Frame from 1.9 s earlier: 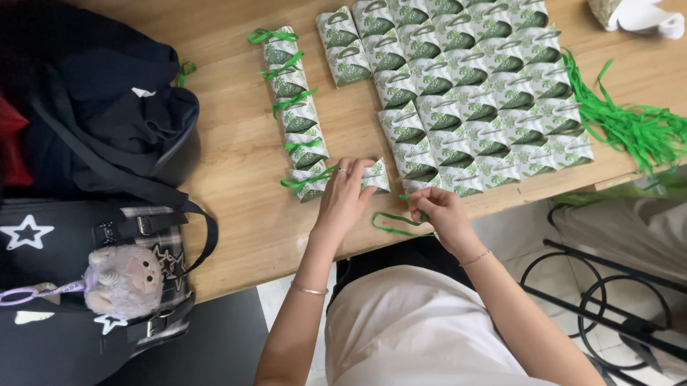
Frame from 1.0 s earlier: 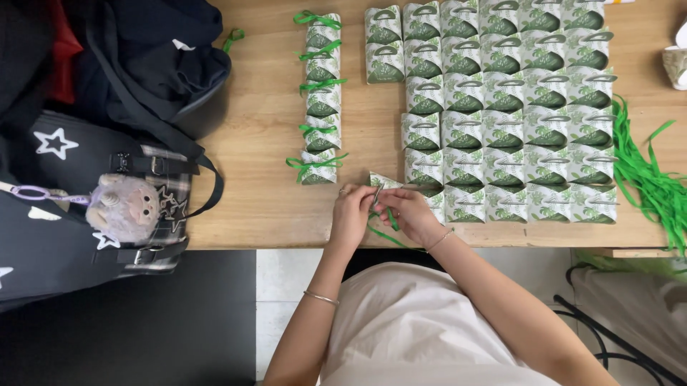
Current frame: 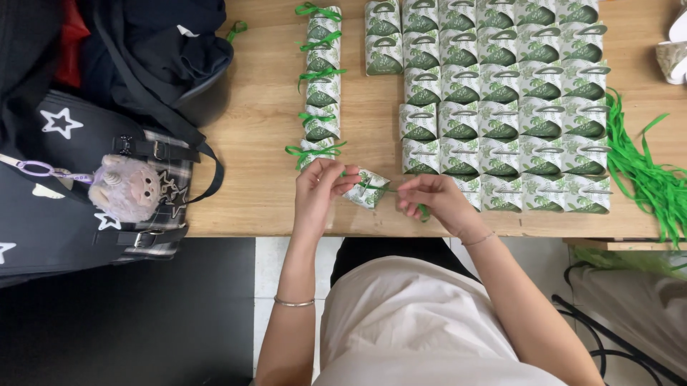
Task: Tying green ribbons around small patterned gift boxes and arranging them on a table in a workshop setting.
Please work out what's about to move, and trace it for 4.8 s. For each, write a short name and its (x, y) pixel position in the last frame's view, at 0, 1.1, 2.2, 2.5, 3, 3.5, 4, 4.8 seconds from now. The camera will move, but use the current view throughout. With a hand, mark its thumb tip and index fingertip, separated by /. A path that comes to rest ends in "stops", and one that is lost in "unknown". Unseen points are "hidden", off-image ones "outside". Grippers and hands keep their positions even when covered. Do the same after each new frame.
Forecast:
green ribbon: (376, 187) (400, 160) (379, 179) (377, 173) (368, 171) (367, 177) (366, 170) (367, 183)
left hand: (337, 164)/(343, 167) (395, 169)/(394, 165) (369, 165)/(358, 159) (375, 173)/(365, 164) (289, 169)/(273, 165) (259, 193)/(259, 191) (316, 187)/(299, 173) (354, 176)/(354, 190)
right hand: (408, 196)/(402, 191) (403, 172)/(396, 174) (396, 173)/(395, 156) (384, 186)/(382, 185) (457, 166)/(463, 168) (473, 165)/(481, 170) (431, 148)/(445, 134) (380, 174)/(389, 183)

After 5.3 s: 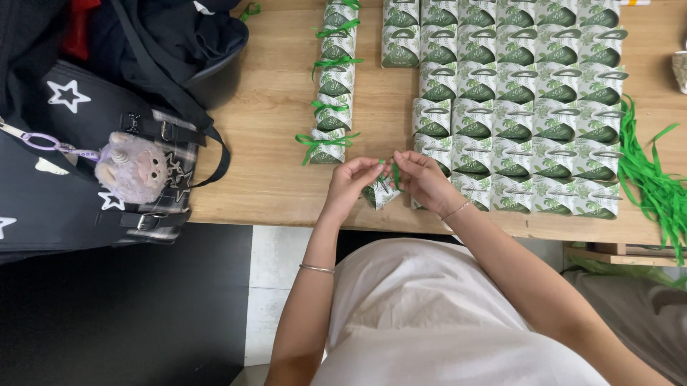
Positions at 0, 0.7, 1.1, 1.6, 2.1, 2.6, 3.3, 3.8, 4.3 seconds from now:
small green-and-white patterned gift box: (381, 190) (385, 193) (383, 190) (382, 189) (380, 190) (380, 186) (385, 187) (348, 193) (341, 185)
green ribbon: (388, 172) (386, 177) (375, 170) (383, 177) (378, 184) (378, 182) (391, 179) (347, 184) (346, 178)
left hand: (378, 169)/(381, 164) (382, 176)/(378, 173) (376, 171)/(370, 167) (373, 179)/(370, 177) (375, 181)/(380, 184) (356, 175)/(350, 169) (379, 192)/(385, 165) (346, 195)/(341, 188) (344, 191)/(350, 168)
right hand: (400, 156)/(394, 162) (387, 177)/(382, 171) (382, 176)/(384, 165) (382, 181)/(383, 162) (388, 188)/(390, 187) (405, 186)/(409, 186) (422, 182)/(425, 177) (441, 202)/(441, 196) (442, 220)/(439, 214)

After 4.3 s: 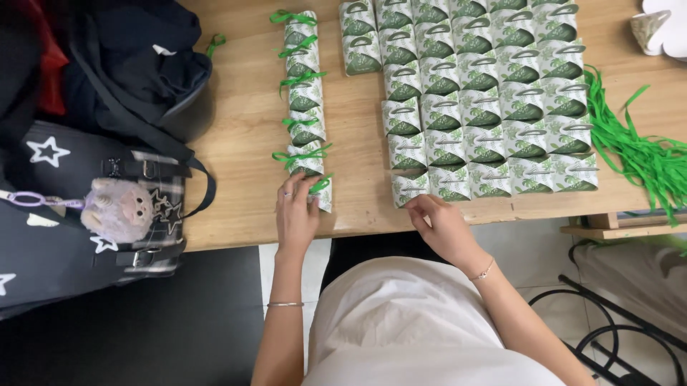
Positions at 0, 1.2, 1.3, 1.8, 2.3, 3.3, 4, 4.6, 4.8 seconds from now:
small green-and-white patterned gift box: (315, 194) (343, 202) stops
green ribbon: (318, 187) (333, 195) stops
small green-and-white patterned gift box: (362, 54) (396, 137) (398, 157) (399, 166) (398, 166) (398, 166) (403, 173) (391, 175) (391, 177)
green ribbon: hidden hidden hidden hidden (656, 117) (616, 93) (445, 200) (421, 196) (419, 197)
left hand: (317, 200)/(318, 177) (390, 130)/(386, 128) (393, 149)/(390, 147) (398, 162)/(404, 145) (515, 192)/(526, 189) (469, 172)/(472, 155) (393, 175)/(394, 177) (386, 178)/(386, 176) (385, 180)/(380, 177)
right hand: (413, 214)/(410, 208) (460, 236)/(464, 231) (457, 233)/(461, 226) (544, 198)/(542, 195) (658, 133)/(665, 138) (626, 110)/(627, 106) (404, 186)/(405, 187) (396, 189)/(395, 183) (396, 190)/(397, 184)

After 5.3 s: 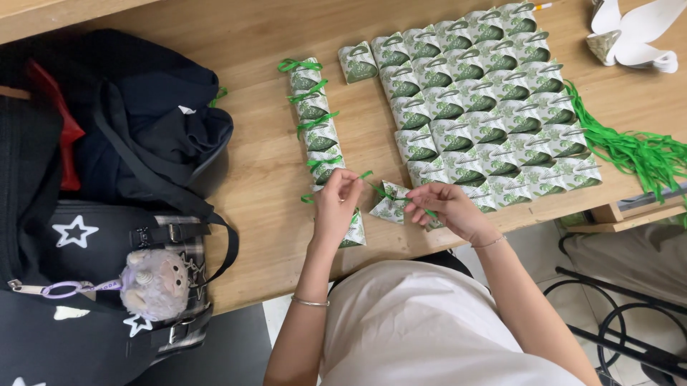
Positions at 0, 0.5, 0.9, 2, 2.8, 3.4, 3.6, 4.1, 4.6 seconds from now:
small green-and-white patterned gift box: (391, 203) (390, 205) (391, 205) (393, 209) (397, 209) (394, 209) (393, 204) (393, 204) (390, 185)
left hand: (360, 181)/(355, 181) (378, 177)/(376, 174) (387, 177)/(386, 170) (403, 195)/(402, 175) (399, 191)/(394, 185) (392, 190)/(396, 194) (381, 185)/(383, 188) (336, 176)/(336, 181) (319, 193)/(312, 195)
right hand: (419, 200)/(411, 198) (424, 204)/(410, 193) (423, 187)/(414, 186) (409, 195)/(412, 193) (406, 198)/(403, 191) (402, 200)/(401, 200) (417, 198)/(413, 200) (474, 214)/(482, 217) (486, 172)/(493, 184)

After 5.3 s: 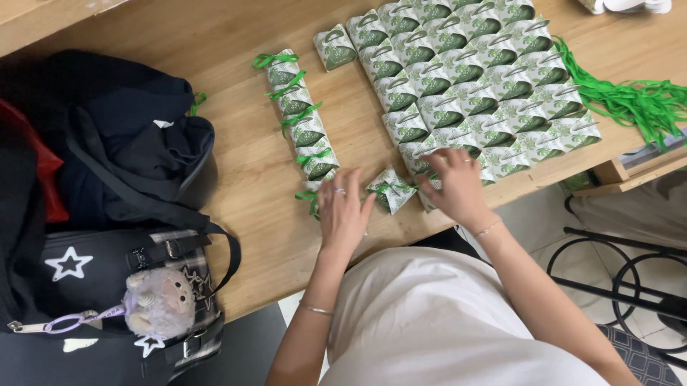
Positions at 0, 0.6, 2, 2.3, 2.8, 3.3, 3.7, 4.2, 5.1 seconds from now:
left hand: (369, 192)/(355, 166) (381, 194)/(374, 196) (377, 193)/(376, 187) (380, 193)/(367, 187) (382, 191)/(376, 186) (378, 186)/(370, 183) (383, 186)/(381, 182) (380, 184)/(377, 181) (368, 183)/(361, 175)
right hand: (425, 179)/(424, 159) (404, 188)/(407, 186) (390, 184)/(383, 176) (387, 186)/(383, 180) (385, 187)/(380, 182) (382, 195)/(380, 183) (393, 190)/(389, 183) (396, 193)/(397, 194) (402, 195)/(409, 192)

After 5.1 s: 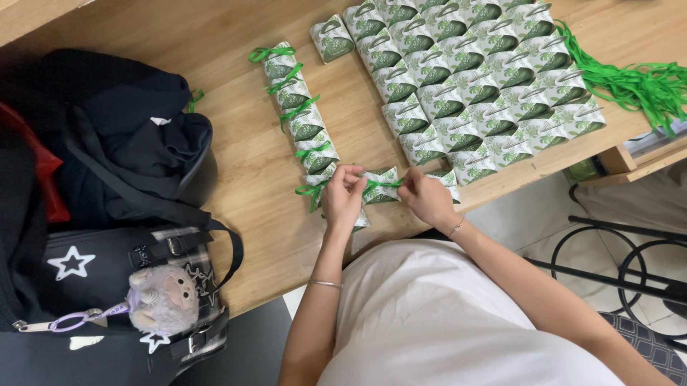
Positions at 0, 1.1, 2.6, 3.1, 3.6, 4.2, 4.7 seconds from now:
small green-and-white patterned gift box: (380, 186) (364, 115) (347, 38) stops
green ribbon: (379, 186) (365, 108) (346, 27) stops
small green-and-white patterned gift box: (332, 39) (332, 39) (389, 60) (386, 141) stops
small green-and-white patterned gift box: (447, 187) (440, 181) (447, 172) (448, 168) (454, 166) (442, 161) (442, 161)
left hand: (366, 179)/(359, 171) (356, 112)/(355, 105) (379, 58)/(374, 56) (389, 94)/(376, 80) (366, 76)/(360, 65) (453, 166)/(456, 157) (512, 154)/(517, 146)
right hand: (400, 189)/(408, 186) (434, 213)/(430, 205) (439, 208)/(431, 196) (445, 209)/(439, 197) (450, 202)/(443, 195) (651, 74)/(655, 67) (611, 67)/(617, 63)

